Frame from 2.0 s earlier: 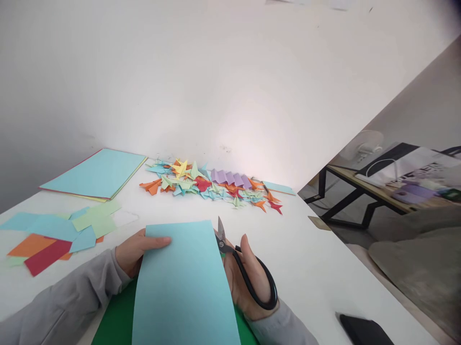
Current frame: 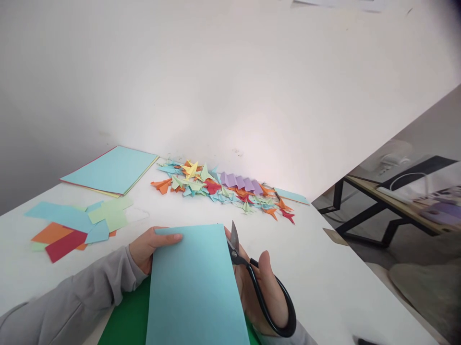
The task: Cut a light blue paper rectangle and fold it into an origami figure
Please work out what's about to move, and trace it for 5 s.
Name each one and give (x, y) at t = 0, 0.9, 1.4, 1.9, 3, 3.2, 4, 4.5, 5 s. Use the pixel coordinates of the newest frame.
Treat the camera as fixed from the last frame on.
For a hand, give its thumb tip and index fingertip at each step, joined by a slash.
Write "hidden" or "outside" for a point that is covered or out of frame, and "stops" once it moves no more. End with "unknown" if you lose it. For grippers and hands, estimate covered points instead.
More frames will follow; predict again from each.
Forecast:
black-handled scissors: (258, 281) (257, 280) (256, 278) (255, 277) (255, 275) (254, 275) (273, 250) (272, 245) (267, 245)
light blue paper rectangle: (194, 287) (193, 288) (193, 288) (190, 288) (187, 291) (187, 291) (186, 288) (189, 292) (188, 276)
left hand: (185, 236)/(187, 241) (188, 237)/(183, 244) (187, 236)/(182, 243) (187, 239)/(182, 245) (187, 240)/(181, 247) (188, 238)/(181, 245) (183, 233)/(180, 237) (183, 245)/(184, 229) (179, 234)/(176, 225)
right hand: (262, 245)/(224, 229) (255, 246)/(216, 232) (258, 244)/(219, 230) (254, 245)/(216, 233) (255, 244)/(212, 234) (254, 244)/(215, 233) (258, 234)/(265, 229) (268, 244)/(277, 235) (265, 247)/(268, 250)

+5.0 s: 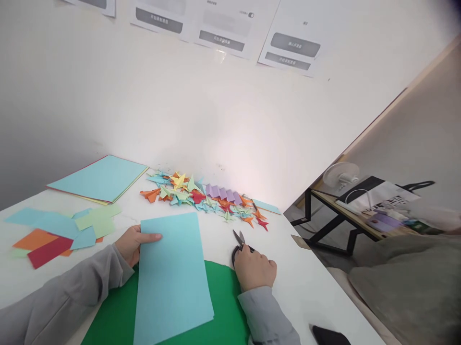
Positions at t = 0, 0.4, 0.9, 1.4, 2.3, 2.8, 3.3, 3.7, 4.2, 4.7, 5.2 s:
light blue paper rectangle: (173, 274) (172, 280) (185, 264) (190, 255) (197, 259) (197, 250) (191, 234) (188, 250) (190, 241) (197, 237) (192, 242)
left hand: (167, 236)/(164, 229) (168, 238)/(167, 232) (168, 233)/(168, 229) (170, 237)/(163, 229) (95, 201)/(95, 201) (190, 237)/(183, 207) (179, 219)/(176, 201) (179, 230)/(182, 226) (171, 225)/(181, 230) (177, 238)/(182, 224) (173, 235)/(176, 217)
right hand: (242, 250)/(245, 254) (212, 247)/(199, 245) (209, 248)/(204, 255) (219, 239)/(212, 254) (221, 240)/(224, 259) (227, 236)/(215, 241) (207, 240)/(201, 233) (205, 255)/(198, 240) (207, 256)/(198, 252) (210, 243)/(210, 233) (209, 243)/(216, 229)

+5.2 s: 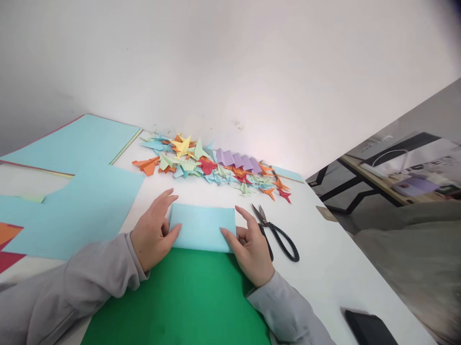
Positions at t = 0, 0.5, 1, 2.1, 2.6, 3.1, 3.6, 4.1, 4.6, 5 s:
light blue paper rectangle: (203, 228) (203, 235) (203, 235) (200, 237) (200, 235) (200, 234) (200, 234) (202, 238) stops
left hand: (177, 222)/(180, 198) (182, 243)/(194, 230) (193, 256)/(206, 241) (196, 252)/(202, 239) (193, 251)/(203, 240) (194, 250)/(204, 238) (194, 249)/(203, 240) (196, 250)/(203, 238) (201, 254)/(202, 241) (200, 253)/(202, 244)
right hand: (226, 228)/(234, 209) (226, 233)/(226, 221) (229, 231)/(229, 225) (212, 265)/(214, 233) (213, 259)/(216, 231) (212, 258)/(216, 231) (212, 259)/(219, 227) (213, 262)/(219, 229) (217, 263)/(219, 230) (218, 264)/(219, 231)

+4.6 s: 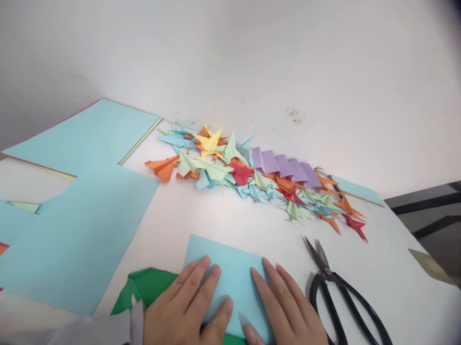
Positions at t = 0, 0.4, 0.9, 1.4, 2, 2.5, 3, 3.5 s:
left hand: (226, 323)/(228, 296) (224, 320)/(228, 302) (221, 314)/(228, 301) (221, 316)/(228, 301) (219, 317)/(226, 301) (220, 326)/(231, 304) (217, 327)/(231, 301) (219, 332)/(231, 302)
right hand: (244, 321)/(251, 274) (246, 322)/(252, 275) (246, 323)/(250, 274) (244, 323)/(251, 274) (243, 326)/(250, 273) (241, 330)/(254, 274) stops

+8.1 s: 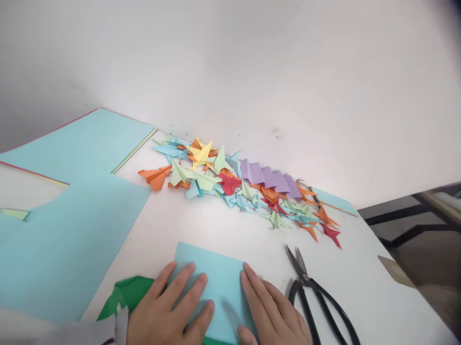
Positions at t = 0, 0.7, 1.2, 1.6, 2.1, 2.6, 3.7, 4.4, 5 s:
light blue paper rectangle: (211, 289) (217, 296) (217, 293) (220, 291) (219, 292) (211, 285) (239, 338) (230, 338) (228, 335)
left hand: (204, 321)/(211, 305) (199, 295)/(212, 283) (210, 297)/(217, 273) (209, 319)/(230, 311) (206, 340)/(230, 323) (211, 344)/(221, 327) (220, 310)/(216, 287) (222, 293)/(211, 290) (219, 290)/(211, 283)
right hand: (235, 321)/(240, 273) (243, 300)/(234, 289) (245, 303)/(236, 287) (245, 300)/(236, 287) (243, 302)/(236, 284) (218, 324)/(227, 278) outside/(269, 294) (276, 332)/(267, 324) (274, 339)/(268, 327)

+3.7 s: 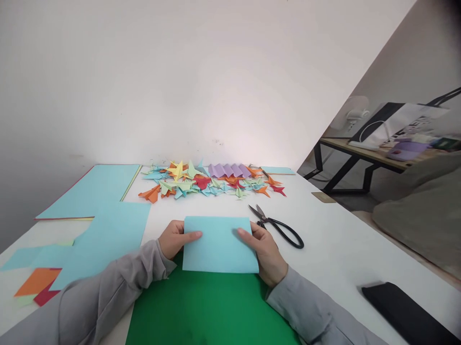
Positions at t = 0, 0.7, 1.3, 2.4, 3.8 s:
light blue paper rectangle: (219, 244) (216, 248) (215, 247) (215, 248) (214, 295)
left hand: (203, 231)/(205, 232) (202, 224)/(203, 234) (202, 225)/(202, 232) (202, 225)/(201, 232) (213, 249)/(211, 252)
right hand: (240, 228)/(231, 222) (232, 231)/(235, 238) (231, 233)/(235, 238) (232, 232)/(235, 239) (205, 250)/(224, 257)

